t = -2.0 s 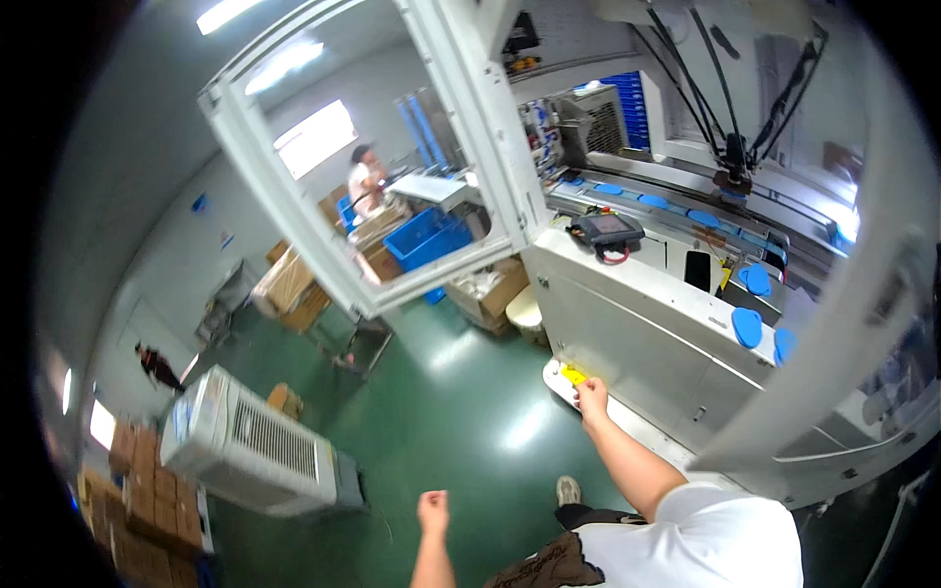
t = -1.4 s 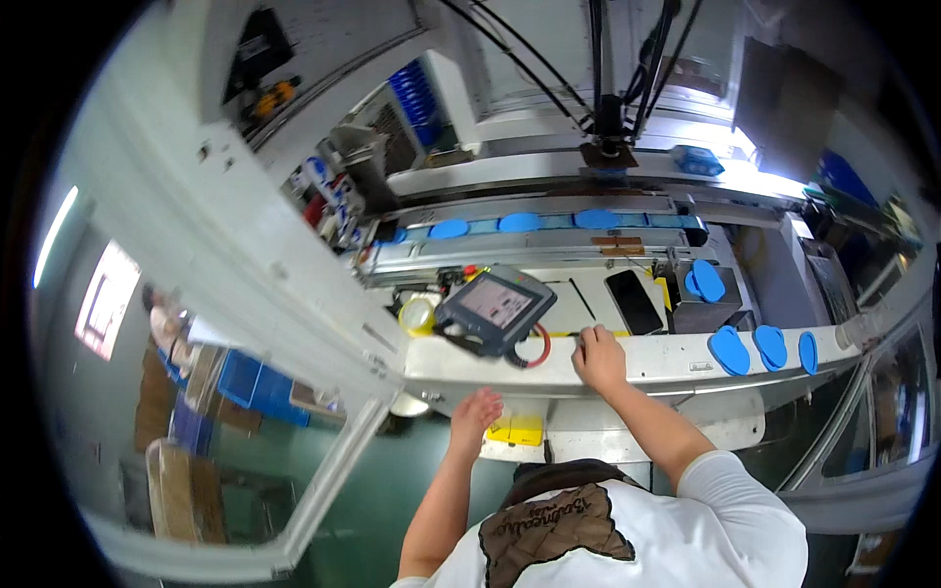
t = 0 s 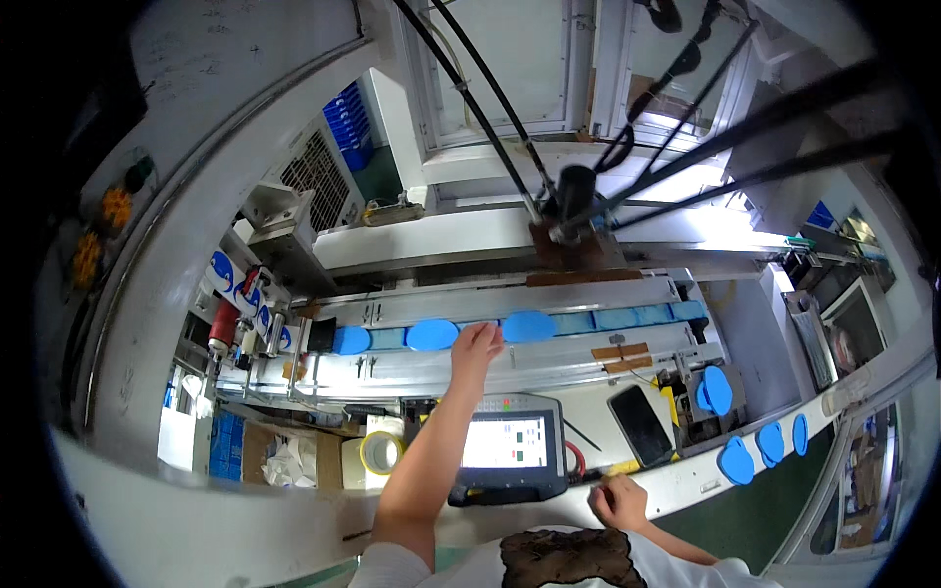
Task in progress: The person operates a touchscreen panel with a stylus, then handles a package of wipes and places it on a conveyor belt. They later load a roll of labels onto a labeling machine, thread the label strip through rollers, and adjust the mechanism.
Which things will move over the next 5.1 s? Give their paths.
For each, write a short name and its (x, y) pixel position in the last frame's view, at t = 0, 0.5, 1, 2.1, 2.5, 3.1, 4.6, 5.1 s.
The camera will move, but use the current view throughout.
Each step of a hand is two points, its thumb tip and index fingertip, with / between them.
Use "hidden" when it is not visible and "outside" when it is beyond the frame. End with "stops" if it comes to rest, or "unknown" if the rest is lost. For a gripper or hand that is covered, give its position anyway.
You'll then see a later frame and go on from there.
blue and white wipes package: (732, 276) (732, 276) (476, 213) (622, 480) (624, 500) (640, 526) (671, 531) (678, 500)
blue plastic flip lid: (736, 267) (736, 267) (488, 205) (629, 481) (639, 508) (660, 488) (702, 501) (691, 468)
left hand: (489, 324)/(495, 327) (485, 233)/(490, 239) (447, 232)/(452, 232) (576, 498)/(585, 481) (576, 522)/(586, 500) (575, 531)/(585, 508) (588, 526)/(595, 511) (515, 494)/(525, 490)
right hand: (598, 492)/(606, 492) (614, 508)/(615, 501) (604, 496)/(612, 493) (708, 492)/(719, 463) (682, 541)/(688, 518) (721, 453)/(716, 464) (721, 460)/(713, 464) (699, 432)/(691, 442)

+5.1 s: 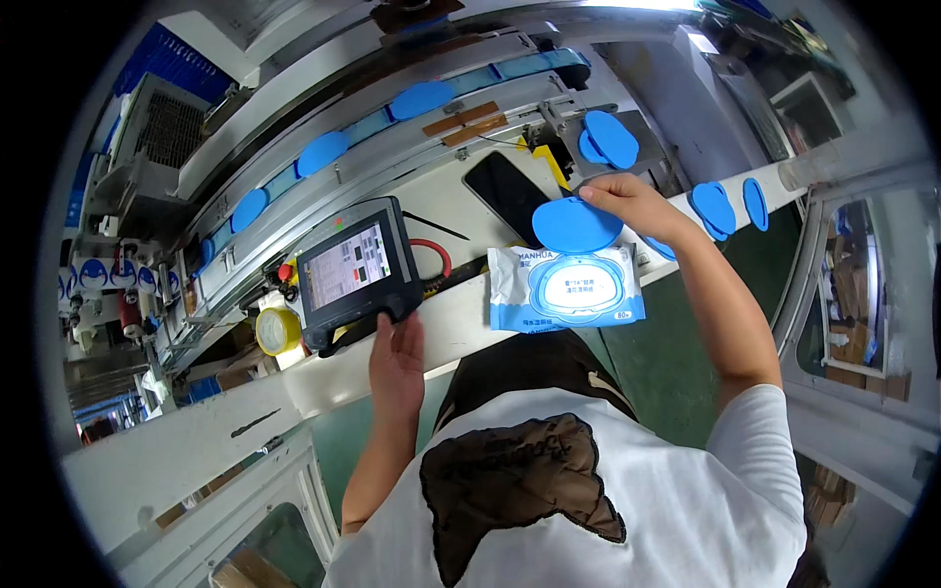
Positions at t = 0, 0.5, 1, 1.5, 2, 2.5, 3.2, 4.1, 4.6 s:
blue and white wipes package: (566, 288) (509, 299) stops
handheld touchscreen control panel: (350, 269) (335, 283) (335, 304) stops
black stylus: (435, 225) (412, 208) (376, 238) (377, 295) (395, 289) (395, 295) (394, 293) (401, 296) (411, 285)
left hand: (379, 320)/(394, 313) (375, 328)/(370, 315) (365, 389)/(345, 345) (372, 389)/(356, 343) stops
right hand: (580, 193)/(579, 209) (439, 219)/(435, 212) (389, 219)/(385, 226) (368, 310)/(369, 302) (384, 296)/(386, 293) (382, 300)/(386, 300) (381, 300)/(382, 299) (383, 305)/(386, 301) (390, 293)/(394, 293)

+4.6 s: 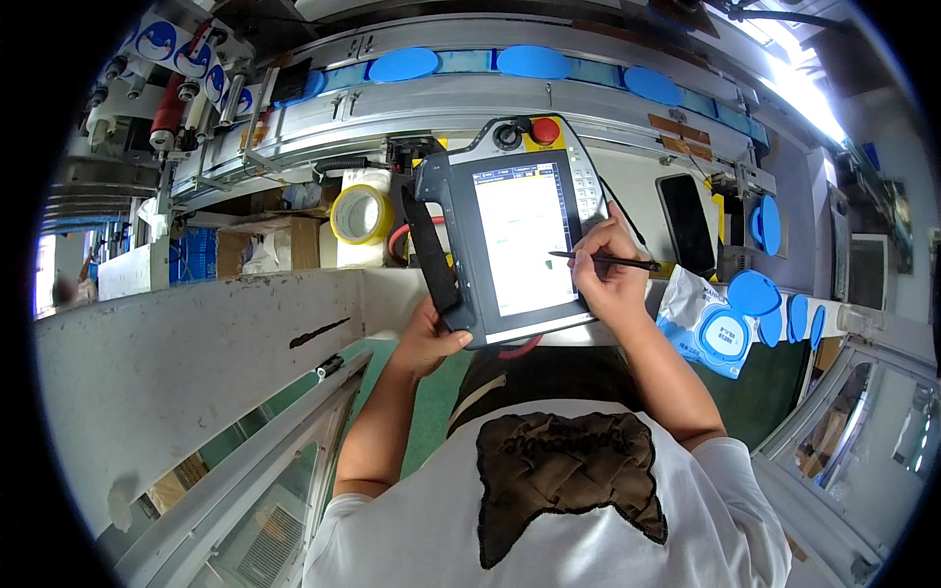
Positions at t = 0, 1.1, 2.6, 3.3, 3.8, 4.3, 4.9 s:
blue and white wipes package: (706, 323) (754, 345) (721, 335) (702, 327) stops
blue plastic flip lid: (745, 301) (750, 305) (759, 358) (869, 543) hidden hidden (845, 327)
handheld touchscreen control panel: (515, 235) (512, 205) stops
black stylus: (603, 259) (607, 206) stops
left hand: (469, 337)/(466, 278) (513, 279)/(496, 253) (652, 341)/(693, 282) (649, 336)/(691, 278) (718, 460)/(739, 435) (583, 177)/(591, 183) (737, 422)/(776, 312)
right hand: (579, 254)/(588, 258) (778, 297)/(783, 277) (730, 373)/(758, 352) unknown

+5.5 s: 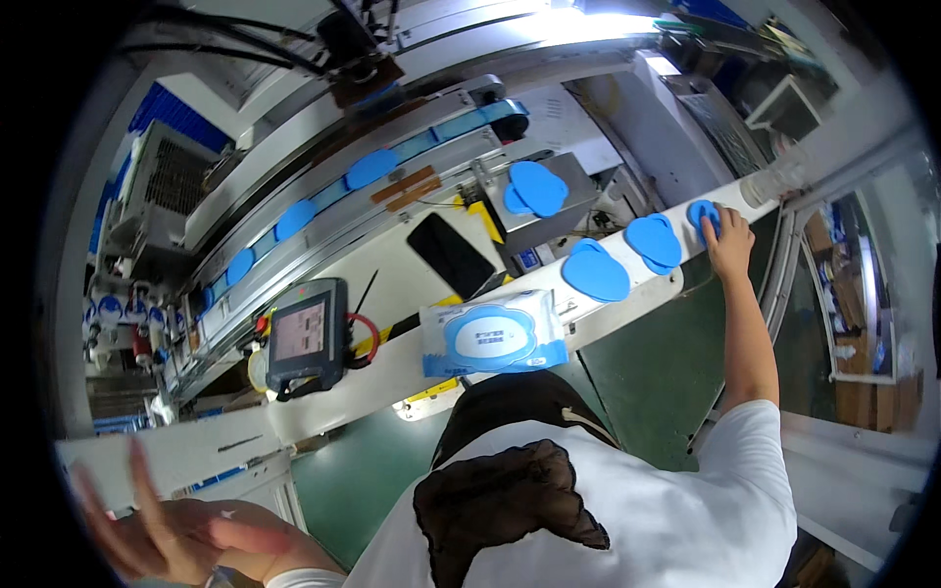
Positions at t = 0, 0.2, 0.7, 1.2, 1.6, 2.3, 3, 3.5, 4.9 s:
blue and white wipes package: (493, 335) (493, 335) (467, 340) (441, 297) (431, 349) (431, 349) (431, 349) hidden hidden
white-framed machine door with window: (235, 546) (235, 546) (235, 546) (235, 546) (171, 535) outside (293, 567) stops
right hand: (707, 221)/(717, 204) (659, 210)/(666, 190) (489, 373)/(466, 324) (444, 321)/(462, 239) (383, 441)/(369, 412) outside (377, 470)/(378, 470) (147, 340)/(143, 331) (108, 305)/(105, 317)

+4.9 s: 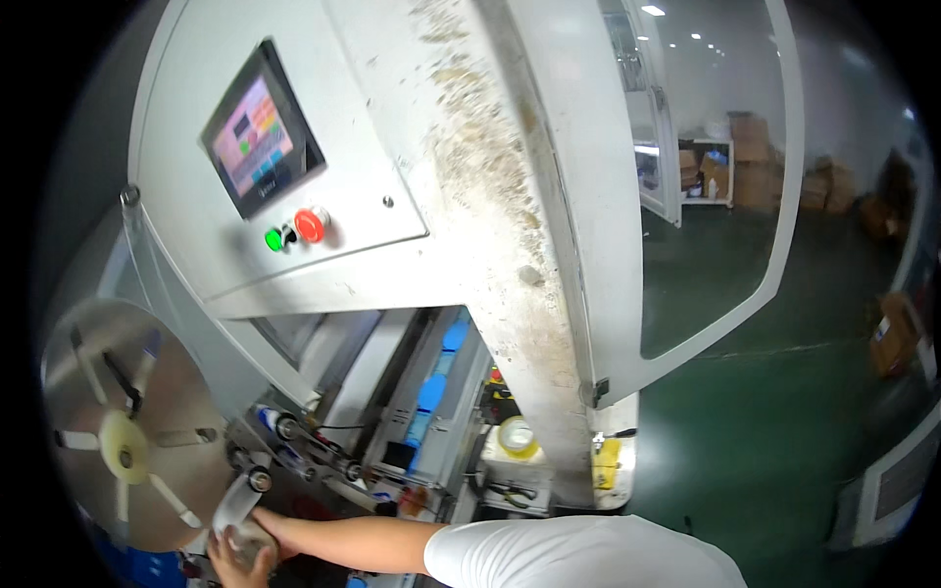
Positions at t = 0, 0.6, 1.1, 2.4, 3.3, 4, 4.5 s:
roll of white label backing paper: (244, 538) (241, 544) (255, 542) outside hidden hidden hidden
left hand: (262, 558)/(225, 530) (281, 547)/(283, 559) outside outside unknown
right hand: (233, 507)/(226, 532) (237, 485)/(235, 510) (236, 485)/(239, 505) outside (236, 497)/(214, 482) (88, 299)/(95, 282) (216, 409)/(201, 387)

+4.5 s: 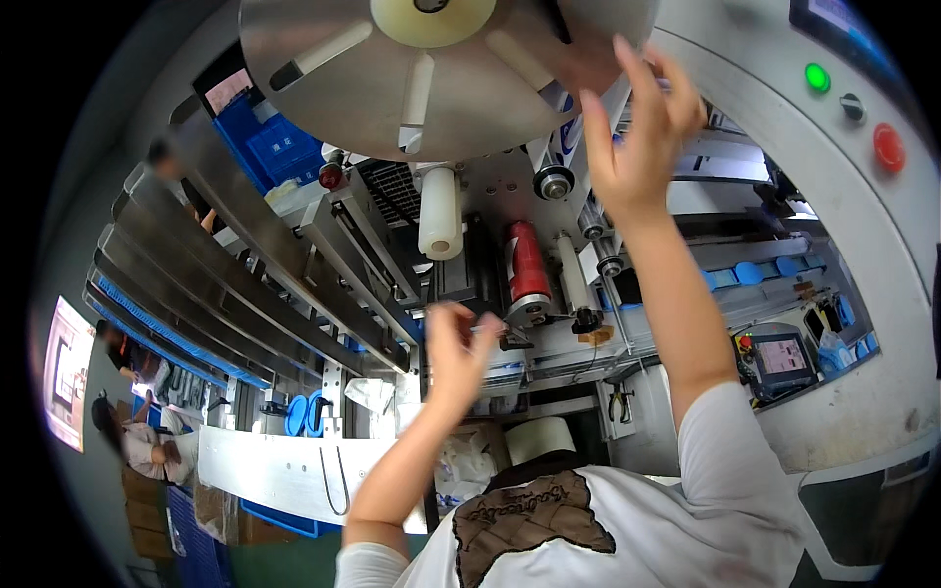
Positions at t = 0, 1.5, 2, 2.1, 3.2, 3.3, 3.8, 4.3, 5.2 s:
slotted metal reel disc with plastic hub: (432, 18) (432, 18) (432, 18) (432, 18) outside (460, 3) (214, 452) (258, 506) (243, 488)
roll of blue and white labels: hidden hidden hidden hidden hidden hidden hidden (207, 89) (411, 17)
left hand: (500, 322)/(468, 318) (489, 377)/(471, 373) (477, 341)/(480, 343) (477, 347)/(473, 345) (384, 81)/(358, 88) (382, 82)/(362, 89) (235, 496)/(231, 463) (275, 560)/(275, 545) (266, 517)/(253, 518)
right hand: (600, 93)/(621, 60) (519, 364)/(499, 359) (538, 360)/(523, 353) (549, 349)/(534, 342) (530, 30)/outside (501, 33)/outside (290, 458)/(175, 394) (249, 431)/(206, 412) unknown

